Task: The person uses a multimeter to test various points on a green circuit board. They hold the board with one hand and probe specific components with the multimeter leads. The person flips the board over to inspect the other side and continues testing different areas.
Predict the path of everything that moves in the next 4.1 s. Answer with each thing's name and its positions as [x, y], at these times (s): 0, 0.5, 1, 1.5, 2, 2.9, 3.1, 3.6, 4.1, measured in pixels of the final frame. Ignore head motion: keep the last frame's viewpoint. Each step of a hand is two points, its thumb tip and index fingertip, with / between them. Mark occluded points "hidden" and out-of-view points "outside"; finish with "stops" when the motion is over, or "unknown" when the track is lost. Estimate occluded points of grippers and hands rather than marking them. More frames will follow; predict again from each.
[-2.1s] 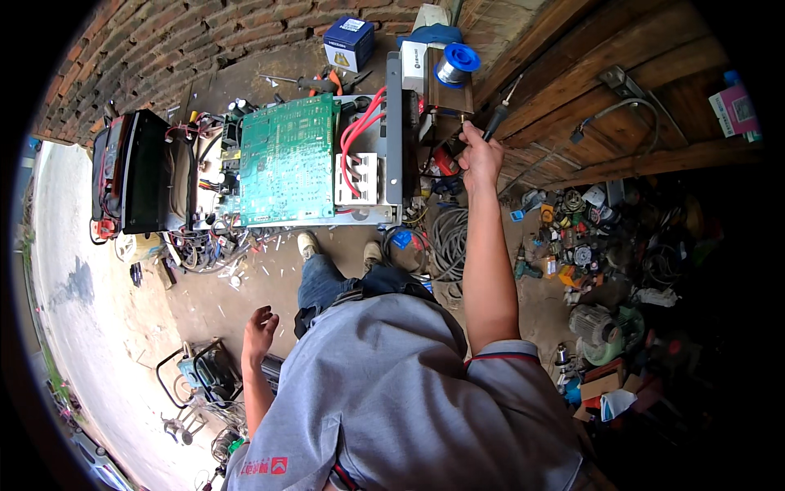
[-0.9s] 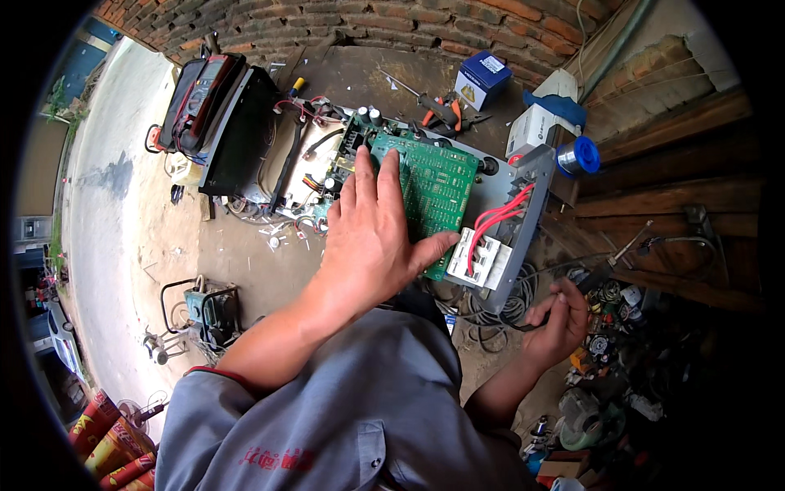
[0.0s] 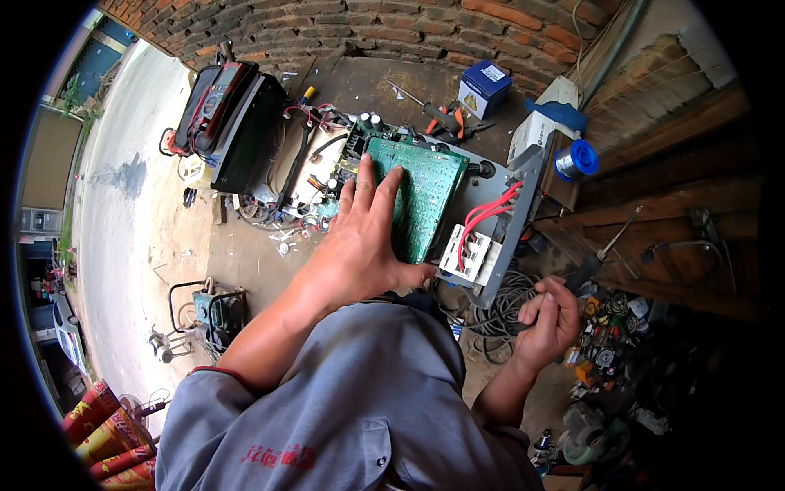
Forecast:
green circuit board with yellow transformer: [415, 200] [337, 186] [364, 230] [368, 260] [374, 260] [381, 291] [382, 295] [379, 292] [377, 288]
black-handled soldering iron: [586, 269] [582, 323] [508, 250] [528, 261] [531, 287] [538, 327] [537, 336] [527, 359] [505, 378]
left hand: [423, 274]/[393, 168] [244, 181]/[354, 160] [299, 180]/[382, 193] [323, 194]/[387, 207] [325, 192]/[394, 206] [356, 218]/[412, 242] [359, 222]/[413, 246] [367, 223]/[411, 247] [388, 236]/[422, 255]
right hand: [550, 296]/[548, 281] [513, 352]/[535, 311] [400, 299]/[455, 247] [409, 308]/[492, 242] [396, 331]/[485, 257] [390, 350]/[491, 298] [376, 348]/[482, 308] [356, 348]/[468, 322] [327, 345]/[430, 324]

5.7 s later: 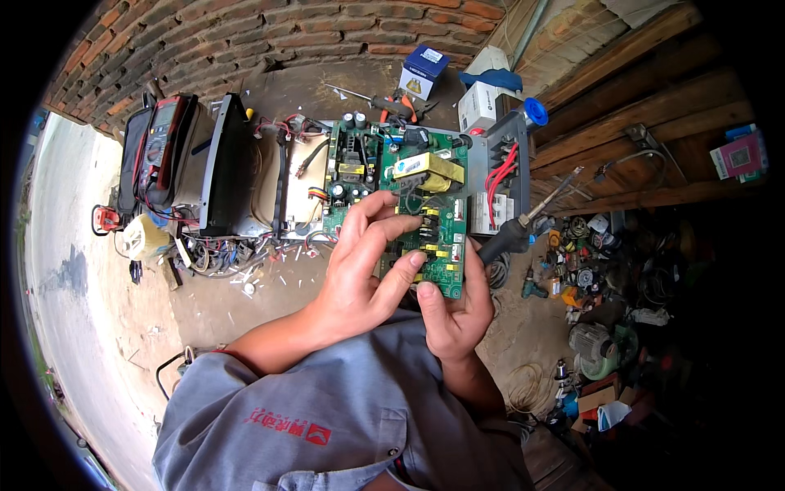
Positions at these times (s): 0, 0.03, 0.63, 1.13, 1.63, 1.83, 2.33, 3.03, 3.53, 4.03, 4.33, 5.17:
green circuit board with yellow transformer: [424, 221] [423, 221] [419, 228] [415, 228] [413, 229] [413, 224] [368, 214] [378, 248] [375, 259] [374, 272] stops
black-handled soldering iron: [509, 236] [509, 235] [499, 268] [496, 270] [497, 274] [497, 264] [406, 241] [554, 218] [505, 280] [470, 294] [460, 297] [460, 295]
left hand: [416, 259]/[413, 220] [415, 257]/[412, 218] [404, 262]/[398, 244] [398, 261]/[390, 242] [397, 267]/[383, 236] [395, 258]/[385, 222] [335, 212]/[359, 204] [324, 224]/[365, 212] [324, 230]/[360, 219] [335, 231]/[371, 225] [337, 231]/[375, 224] [359, 221]/[406, 215]
right hand: [423, 285]/[455, 234] [421, 285]/[454, 235] [401, 302]/[439, 255] [401, 302]/[434, 256] [403, 303]/[433, 263] [404, 300]/[431, 253] [351, 302]/[363, 246] [473, 355]/[519, 272] [526, 326]/[527, 262] [494, 314]/[488, 274] [480, 320]/[477, 282] [478, 315]/[474, 278]

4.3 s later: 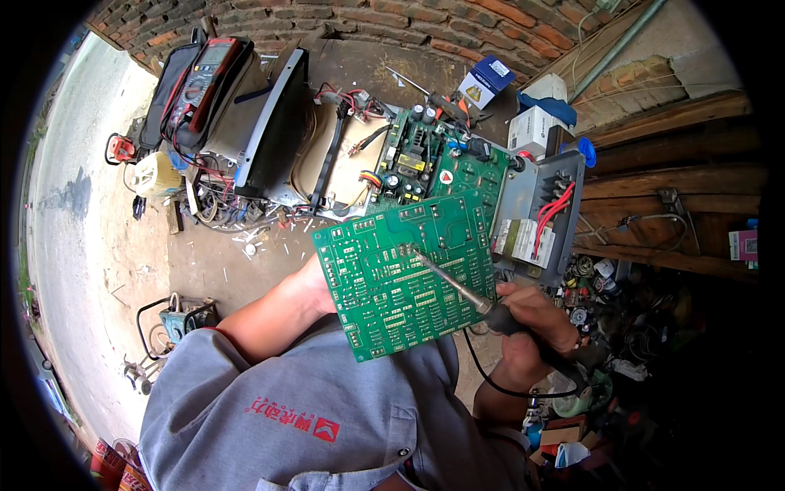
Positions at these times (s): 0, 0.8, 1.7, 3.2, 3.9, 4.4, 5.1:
green circuit board with yellow transformer: [408, 274] [408, 273] [395, 265] [364, 301] [185, 184] [217, 132] [214, 98]
black-handled soldering iron: [499, 318] [497, 315] [494, 320] [575, 266] [566, 235] [555, 257] [546, 231]
left hand: [382, 222]/[421, 224] [412, 218]/[456, 223] [384, 208]/[419, 212] [306, 268]/[328, 247] [144, 219]/[160, 172] [174, 158]/[186, 113] [162, 115]/[196, 75]
right hand: [513, 344]/[518, 307] [511, 339]/[514, 302] [494, 343]/[507, 315] [555, 296]/[579, 276] [564, 279]/[561, 243] [560, 305]/[552, 269] [556, 279]/[540, 247]

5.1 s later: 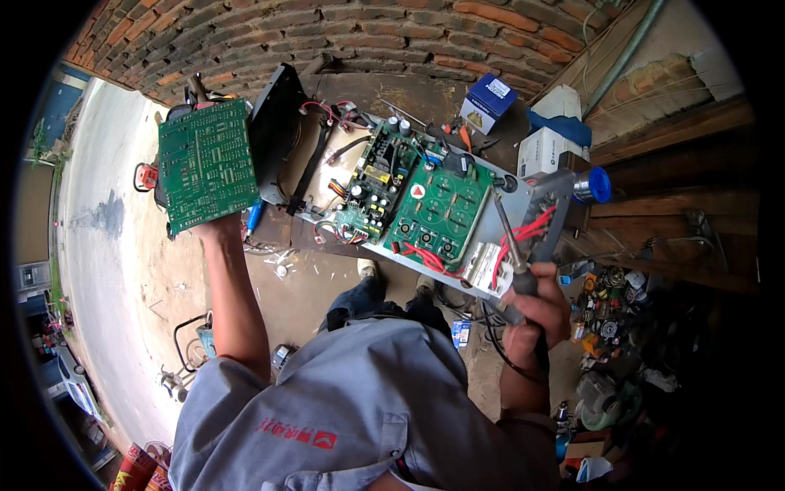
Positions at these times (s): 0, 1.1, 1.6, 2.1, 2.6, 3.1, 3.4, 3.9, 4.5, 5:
green circuit board with yellow transformer: [207, 167] [422, 201] [430, 205] stops
black-handled soldering iron: [524, 282] [526, 237] [532, 236] [525, 237] [521, 243] [523, 245] [520, 243] [535, 237] [529, 236] [513, 241]
left hand: [169, 179]/[194, 138] [389, 151]/[407, 149] [337, 274]/[339, 270] [364, 361]/[370, 357] [351, 354]/[347, 342] [365, 367]/[365, 357] [360, 386]/[373, 359] [393, 379]/[399, 360] [357, 373]/[352, 357] [349, 375]/[343, 352]
right hand: [529, 335]/[518, 298] [529, 266]/[522, 235] [536, 266]/[528, 230] [523, 264]/[519, 239] [515, 269]/[515, 249] [517, 275]/[514, 250] [517, 273]/[514, 246] [535, 271]/[530, 241] [528, 268]/[523, 235] [499, 259]/[509, 253]

